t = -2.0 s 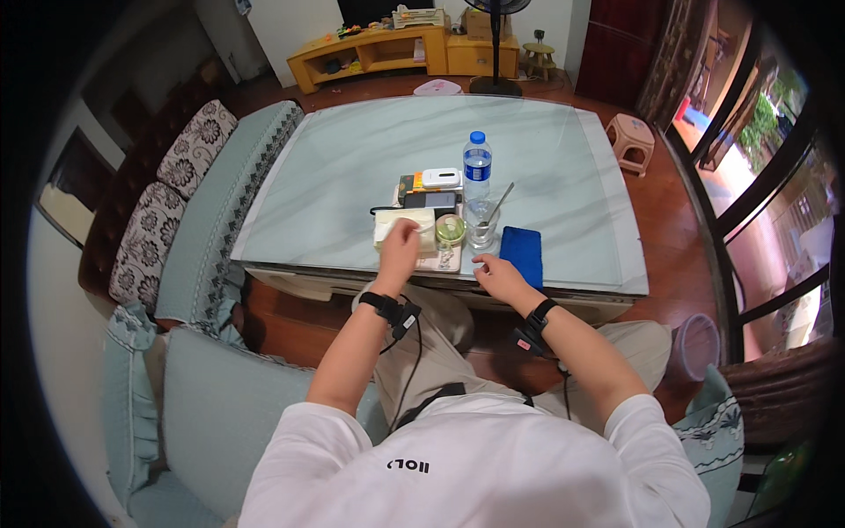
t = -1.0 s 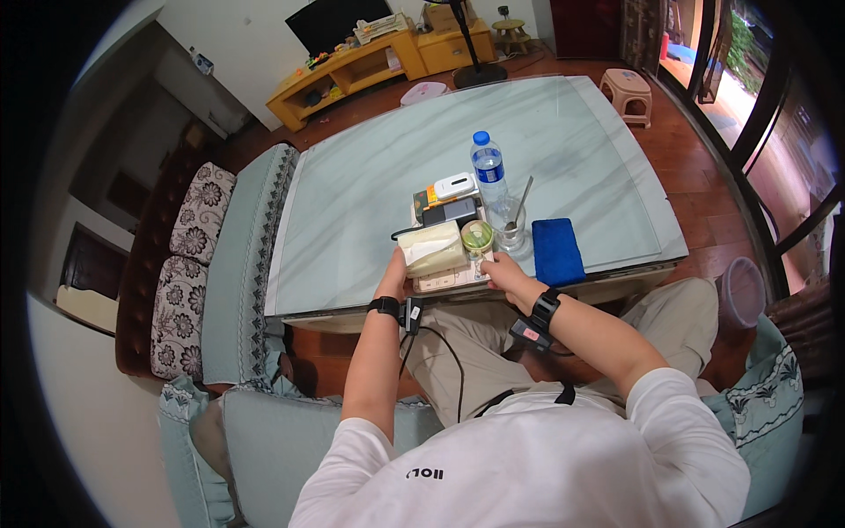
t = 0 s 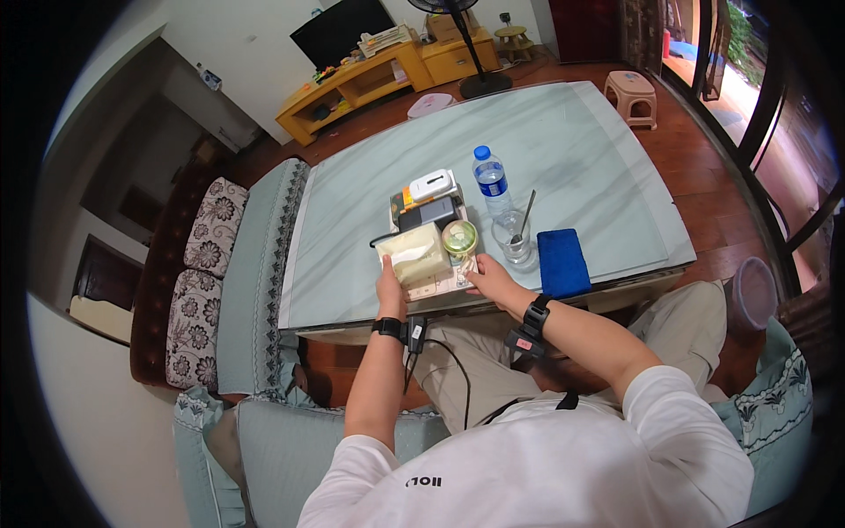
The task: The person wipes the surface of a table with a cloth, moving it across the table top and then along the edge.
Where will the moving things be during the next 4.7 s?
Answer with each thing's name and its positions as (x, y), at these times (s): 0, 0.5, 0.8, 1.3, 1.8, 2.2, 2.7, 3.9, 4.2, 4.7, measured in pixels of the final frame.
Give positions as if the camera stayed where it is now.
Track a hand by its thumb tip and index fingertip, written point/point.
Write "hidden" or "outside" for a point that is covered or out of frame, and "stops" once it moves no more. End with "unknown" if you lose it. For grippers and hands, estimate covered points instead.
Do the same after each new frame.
tray loaded with tissue pack and small items: (428, 239) (410, 203) (445, 168) (578, 151) (600, 186) (592, 204) (596, 209) stops
clear glass with spoon: (514, 239) (514, 239) (514, 239) (514, 239) (514, 239) (514, 239) (514, 239) (502, 235) (501, 228) (526, 194)
left hand: (385, 255)/(400, 261) (351, 221)/(371, 223) (373, 185)/(393, 186) (514, 150)/(527, 163) (560, 191)/(564, 208) (559, 209)/(560, 230) (564, 217)/(565, 232) (517, 236)/(492, 207) (513, 238)/(488, 210) (536, 208)/(516, 174)
right hand: (465, 275)/(467, 267) (456, 240)/(456, 232) (497, 209)/(495, 202) (624, 197)/(618, 189) (639, 223)/(634, 216) (630, 236)/(623, 228) (632, 238)/(627, 233) (648, 224)/(652, 216) (653, 219)/(647, 222) (658, 223)/(653, 231)

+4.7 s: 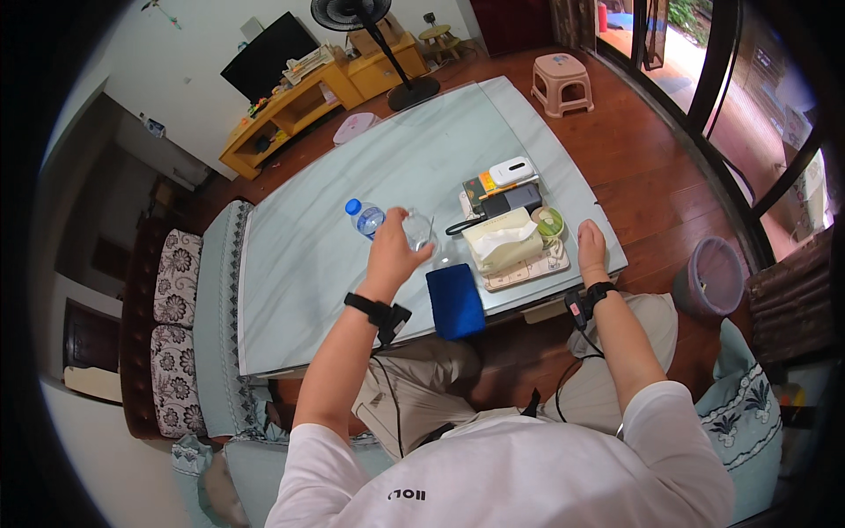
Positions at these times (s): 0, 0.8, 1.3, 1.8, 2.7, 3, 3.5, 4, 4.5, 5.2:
clear glass with spoon: (419, 232) (486, 133) (501, 144) stops
water bottle with blue cap: (370, 222) (370, 222) (370, 222) (370, 222) (390, 222) (422, 170) (458, 140) stops
folded blue cloth: (456, 301) (456, 301) (456, 301) (456, 301) (456, 301) (456, 301) (456, 301) (456, 301) (453, 296) (425, 284)
left hand: (431, 245)/(404, 215) (494, 134)/(470, 109) (506, 146)/(485, 118) (500, 153)/(485, 121) (368, 204)/(362, 191) (402, 153)/(393, 143) (445, 118)/(438, 107) (443, 178)/(426, 151) (490, 314)/(479, 283) (421, 268)/(422, 260)
right hand: (585, 227)/(580, 236) (572, 236)/(570, 241) (570, 238)/(568, 243) (571, 237)/(568, 242) (573, 233)/(571, 238) (573, 233)/(571, 238) (572, 235)/(571, 241) (572, 233)/(569, 238) (575, 223)/(574, 227) (465, 264)/(462, 266)

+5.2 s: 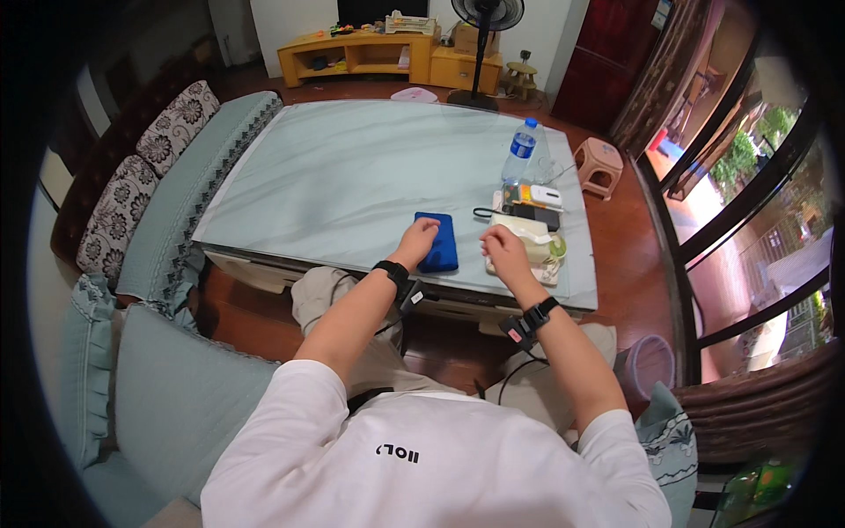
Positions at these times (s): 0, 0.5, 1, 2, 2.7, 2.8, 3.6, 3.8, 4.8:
folded blue cloth: (437, 242) (432, 233) (433, 175) (391, 258) (416, 215) (422, 204) (435, 194) (421, 223) (390, 233)
left hand: (437, 228)/(438, 225) (383, 211)/(385, 205) (358, 199)/(362, 196) (323, 220)/(330, 212) (329, 198)/(337, 193) (337, 202)/(344, 198) (344, 215)/(348, 210) (346, 223)/(352, 217) (310, 226)/(304, 211)
right hand: (489, 238)/(485, 239) (415, 255)/(426, 228) (422, 193)/(429, 171) (385, 271)/(389, 242) (406, 220)/(414, 199) (412, 210)/(420, 191) (425, 195)/(438, 178) (412, 225)/(423, 204) (376, 236)/(386, 215)

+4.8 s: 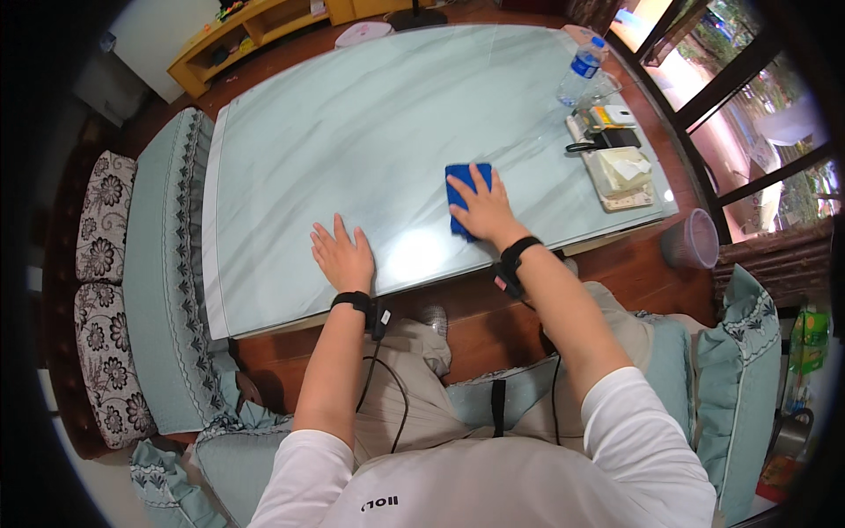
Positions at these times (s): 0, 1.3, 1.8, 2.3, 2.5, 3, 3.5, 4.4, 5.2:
folded blue cloth: (470, 199) (466, 190) (472, 222) (446, 140) (442, 124) (438, 153) (444, 218) (431, 222) (426, 243)
right hand: (453, 209)/(453, 178) (449, 201)/(445, 172) (455, 234)/(449, 203) (427, 146)/(427, 121) (420, 130)/(423, 107) (418, 163)/(418, 135) (494, 203)/(493, 187) (475, 208)/(481, 183) (495, 208)/(510, 183)

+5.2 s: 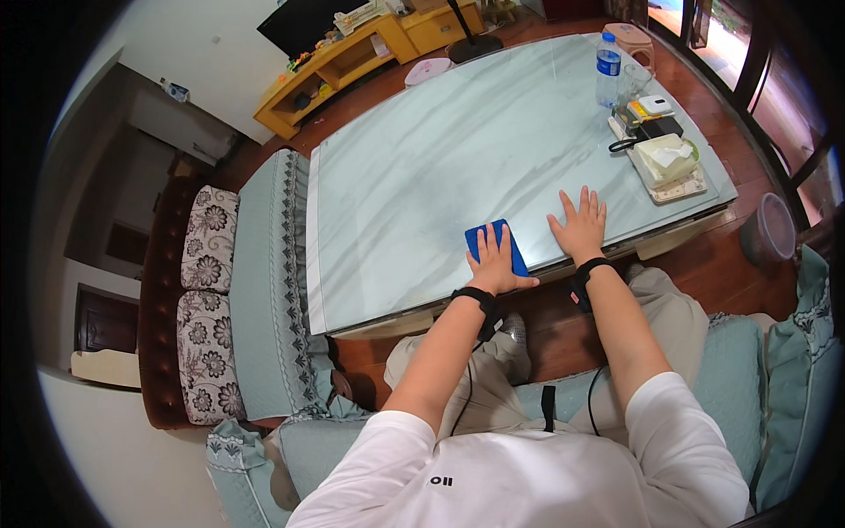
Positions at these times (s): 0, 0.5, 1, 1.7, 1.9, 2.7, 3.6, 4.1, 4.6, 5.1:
folded blue cloth: (496, 253) (490, 216) (473, 166) (465, 158) (472, 178) (486, 226) (467, 150) (477, 208) (487, 263) (477, 208)
left hand: (536, 287)/(500, 227) (531, 237)/(490, 187) (505, 183)/(474, 142) (497, 166)/(475, 136) (502, 192)/(481, 157) (519, 245)/(500, 203) (498, 154)/(474, 131) (507, 220)/(487, 186) (518, 281)/(502, 240) (507, 217)/(488, 184)

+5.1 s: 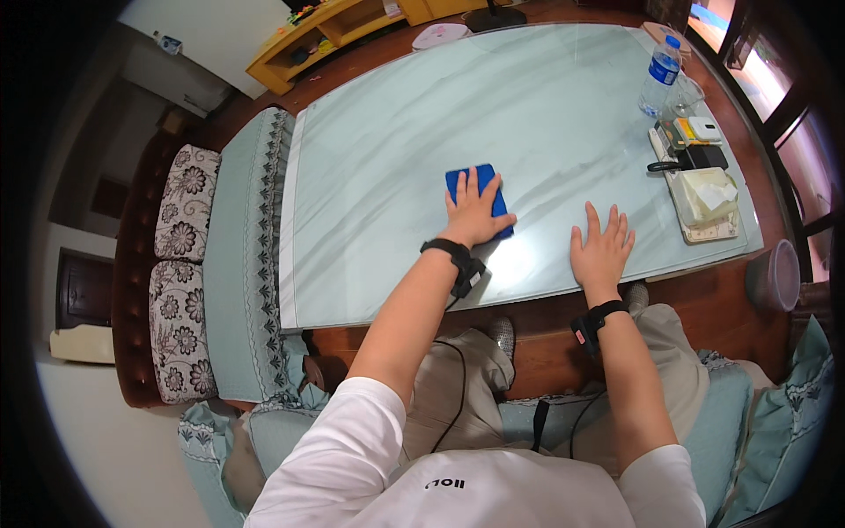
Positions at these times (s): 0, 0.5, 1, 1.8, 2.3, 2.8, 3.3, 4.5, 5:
folded blue cloth: (478, 203) (461, 137) (465, 149) (475, 269) (464, 199) (447, 141) (447, 149) (463, 248) (463, 183)
left hand: (513, 221)/(495, 178) (496, 147)/(474, 114) (497, 161)/(478, 128) (511, 289)/(493, 245) (501, 210)/(479, 172) (479, 144)/(459, 117) (478, 155)/(457, 127) (497, 259)/(480, 220) (495, 187)/(473, 155)

